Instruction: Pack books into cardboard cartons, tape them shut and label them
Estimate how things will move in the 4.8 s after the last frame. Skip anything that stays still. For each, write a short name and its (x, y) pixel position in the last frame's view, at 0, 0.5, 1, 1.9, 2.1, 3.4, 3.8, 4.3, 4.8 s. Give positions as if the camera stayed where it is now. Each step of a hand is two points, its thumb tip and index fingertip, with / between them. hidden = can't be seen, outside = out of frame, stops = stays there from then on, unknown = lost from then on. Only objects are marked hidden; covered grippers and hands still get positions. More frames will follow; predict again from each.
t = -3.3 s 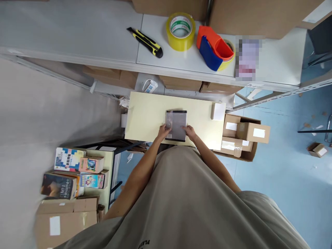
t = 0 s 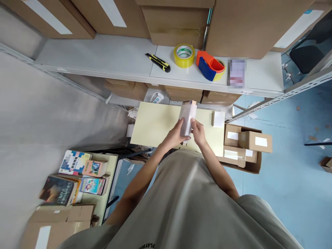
book in translucent wrap: (187, 118) (175, 125) (153, 122) (147, 118) stops
brown cardboard carton: (57, 227) (57, 227) (57, 227) (57, 227) (57, 227) outside outside (66, 240) (151, 186)
left hand: (190, 138)/(184, 117) (168, 131)/(168, 121) (140, 130)/(139, 119) (133, 133)/(136, 130) (118, 150)/(121, 144) outside outside outside/(8, 230) (114, 171)/(118, 163)
right hand: (192, 118)/(190, 127) (175, 117)/(175, 111) (154, 125)/(158, 124) (141, 124)/(148, 120) (127, 137)/(133, 131) (78, 235)/(87, 226) outside/(65, 234) (110, 224)/(127, 210) (193, 189)/(198, 179)

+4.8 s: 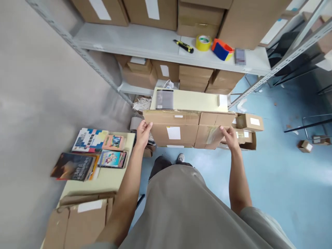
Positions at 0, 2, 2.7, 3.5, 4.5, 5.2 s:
brown cardboard carton: (188, 129) (200, 98) (200, 97) (202, 88) (214, 72) (218, 70)
left hand: (153, 121)/(151, 121) (184, 86)/(184, 92) (190, 88)/(183, 88) (190, 89)/(187, 92) (231, 63)/(235, 48) (240, 60)/(242, 50)
right hand: (221, 127)/(220, 127) (224, 85)/(218, 88) (220, 84)/(219, 86) (223, 90)/(221, 98) (257, 53)/(253, 42) (257, 48)/(249, 48)

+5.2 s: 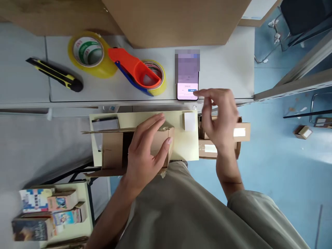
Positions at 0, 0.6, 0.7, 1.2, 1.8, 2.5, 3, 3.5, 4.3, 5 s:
brown cardboard carton: (135, 149) (135, 146) (135, 145) (132, 146) (132, 147) (132, 147) (133, 148) (134, 149) (131, 155) (134, 153)
left hand: (169, 138)/(169, 117) (169, 132)/(169, 113) (169, 132)/(168, 114) (169, 129)/(170, 110) (166, 128)/(166, 109) (167, 130)/(166, 111) (167, 132)/(166, 113) (164, 135)/(163, 116) (90, 161)/(93, 150) (119, 154)/(100, 130)
right hand: (210, 104)/(194, 100) (202, 94)/(192, 87) (204, 94)/(194, 86) (201, 77)/(193, 67) (189, 61)/(185, 50) (205, 63)/(196, 61) (202, 75)/(195, 68) (205, 75)/(196, 70) (165, 165)/(165, 153) (162, 153)/(174, 135)

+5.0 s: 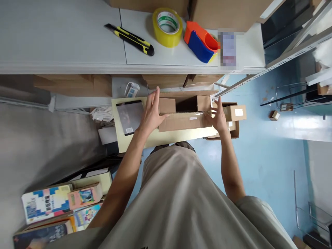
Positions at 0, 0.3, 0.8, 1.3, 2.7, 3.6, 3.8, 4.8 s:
brown cardboard carton: (185, 113) (185, 114) (185, 115) (185, 117) (180, 108) (176, 104) stops
orange and blue tape dispenser: (201, 43) (201, 43) (201, 43) (201, 43) (201, 43) (199, 73) (194, 88) (164, 123)
left hand: (171, 115)/(162, 90) (168, 115)/(167, 110) (165, 112)/(162, 109) (164, 117)/(160, 118) (162, 106)/(158, 110) (190, 98)/(184, 93) (189, 107)/(184, 107) (151, 111)/(156, 116)
right hand: (205, 112)/(214, 96) (205, 116)/(205, 110) (207, 113)/(206, 111) (210, 113)/(206, 115) (202, 102)/(201, 105) (194, 83)/(192, 81) (189, 103)/(187, 96) (161, 127)/(180, 126)

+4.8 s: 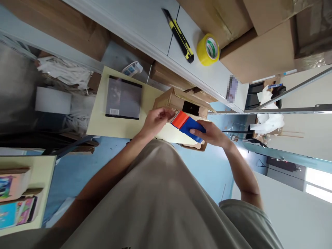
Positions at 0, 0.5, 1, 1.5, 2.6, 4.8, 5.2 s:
brown cardboard carton: (182, 109) (179, 110) (180, 110) (186, 111) (188, 116) (182, 117) (182, 118)
orange and blue tape dispenser: (188, 127) (206, 104) (199, 99) (197, 102) (201, 116) (221, 127) (200, 127)
left hand: (179, 112)/(173, 116) (161, 97)/(159, 103) (165, 101)/(165, 104) (179, 118)/(178, 94) (175, 111)/(170, 103) (160, 112)/(161, 119) (162, 111)/(160, 118)
right hand: (188, 129)/(194, 132) (202, 106)/(218, 112) (193, 100)/(209, 106) (189, 104)/(206, 108) (194, 118)/(203, 119) (219, 128)/(222, 130) (199, 128)/(200, 129)

